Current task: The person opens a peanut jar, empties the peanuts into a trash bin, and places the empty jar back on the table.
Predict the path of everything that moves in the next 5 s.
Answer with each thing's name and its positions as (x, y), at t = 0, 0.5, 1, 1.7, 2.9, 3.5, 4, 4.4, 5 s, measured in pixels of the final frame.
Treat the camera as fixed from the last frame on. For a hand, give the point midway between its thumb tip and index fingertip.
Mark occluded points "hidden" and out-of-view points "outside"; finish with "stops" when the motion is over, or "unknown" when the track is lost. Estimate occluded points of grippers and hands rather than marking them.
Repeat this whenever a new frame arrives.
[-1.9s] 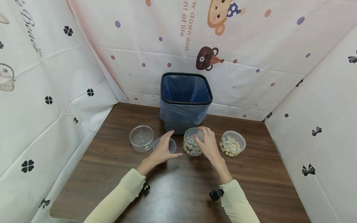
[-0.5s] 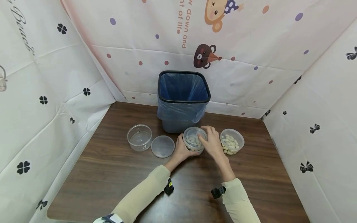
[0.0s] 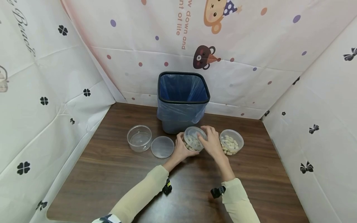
clear plastic peanut jar with white label: (194, 141) (191, 141) (182, 141) (166, 137) (162, 134) (164, 130) (162, 129) (162, 132) (164, 133)
round translucent plastic lid: (195, 138) (194, 139) (186, 138) (171, 136) (167, 133) (171, 128) (168, 128) (167, 132) (169, 133)
left hand: (192, 142) (190, 143) (181, 142) (167, 139) (164, 134) (164, 131) (164, 131) (164, 134) (164, 134)
right hand: (201, 131) (199, 131) (188, 132) (170, 132) (163, 138) (170, 122) (164, 128) (164, 136) (167, 138)

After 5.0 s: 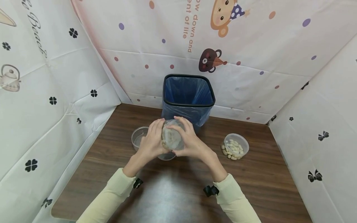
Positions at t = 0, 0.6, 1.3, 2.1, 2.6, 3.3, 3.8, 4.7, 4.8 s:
round translucent plastic lid: (173, 135) (190, 139) (201, 143) (204, 146) (206, 148) stops
left hand: (169, 136) (164, 136) (164, 137) (164, 138) (162, 138) (162, 137) (164, 137) (162, 136) (161, 135)
right hand: (171, 140) (187, 140) (202, 143) (209, 146) (209, 150) (215, 117) (216, 103) stops

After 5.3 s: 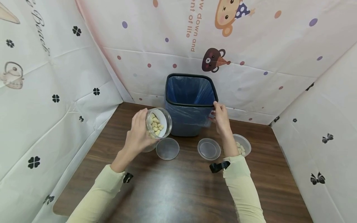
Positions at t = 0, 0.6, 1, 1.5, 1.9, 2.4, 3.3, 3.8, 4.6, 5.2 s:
clear plastic peanut jar with white label: (158, 123) (154, 106) (158, 96) (162, 87) (166, 84) (167, 82) (170, 80) (174, 81) stops
left hand: (154, 126) (149, 108) (153, 97) (157, 87) (161, 84) (163, 83) (167, 79) (171, 77) (175, 75) (176, 76)

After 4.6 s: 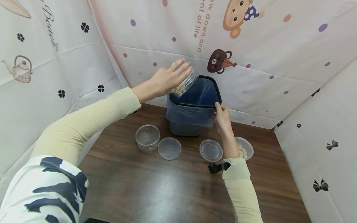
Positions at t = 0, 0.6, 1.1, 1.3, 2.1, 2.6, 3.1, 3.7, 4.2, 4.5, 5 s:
clear plastic peanut jar with white label: (183, 81) (182, 81) (183, 80) (183, 79) (183, 82) (185, 80) (188, 80) (187, 82) (187, 85) (182, 80) (174, 80)
left hand: (182, 75) (182, 76) (182, 74) (183, 74) (184, 75) (184, 76) (189, 76) (188, 80) (190, 84) (181, 77) (170, 79)

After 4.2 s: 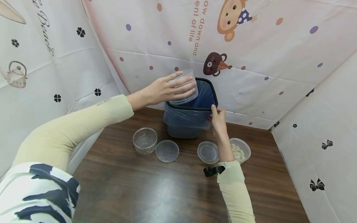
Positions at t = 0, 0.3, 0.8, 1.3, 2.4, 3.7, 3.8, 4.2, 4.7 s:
clear plastic peanut jar with white label: (182, 87) (178, 83) (170, 83) (154, 91) (157, 126) (173, 137) (177, 140) (190, 146) (194, 147)
left hand: (186, 86) (177, 79) (166, 82) (151, 91) (154, 129) (171, 138) (175, 142) (188, 148) (191, 149)

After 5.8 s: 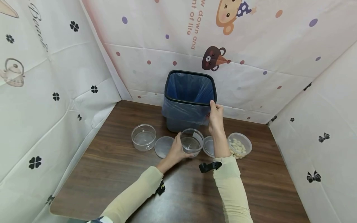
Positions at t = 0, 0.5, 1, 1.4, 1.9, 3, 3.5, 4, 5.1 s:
left hand: (188, 144) (191, 144) (202, 150) (214, 157) (221, 158) (233, 146) (235, 144) (237, 144) (241, 140)
right hand: (214, 103) (217, 107) (230, 118) (240, 125) (242, 134) (247, 141) (254, 144) (256, 145) (260, 139)

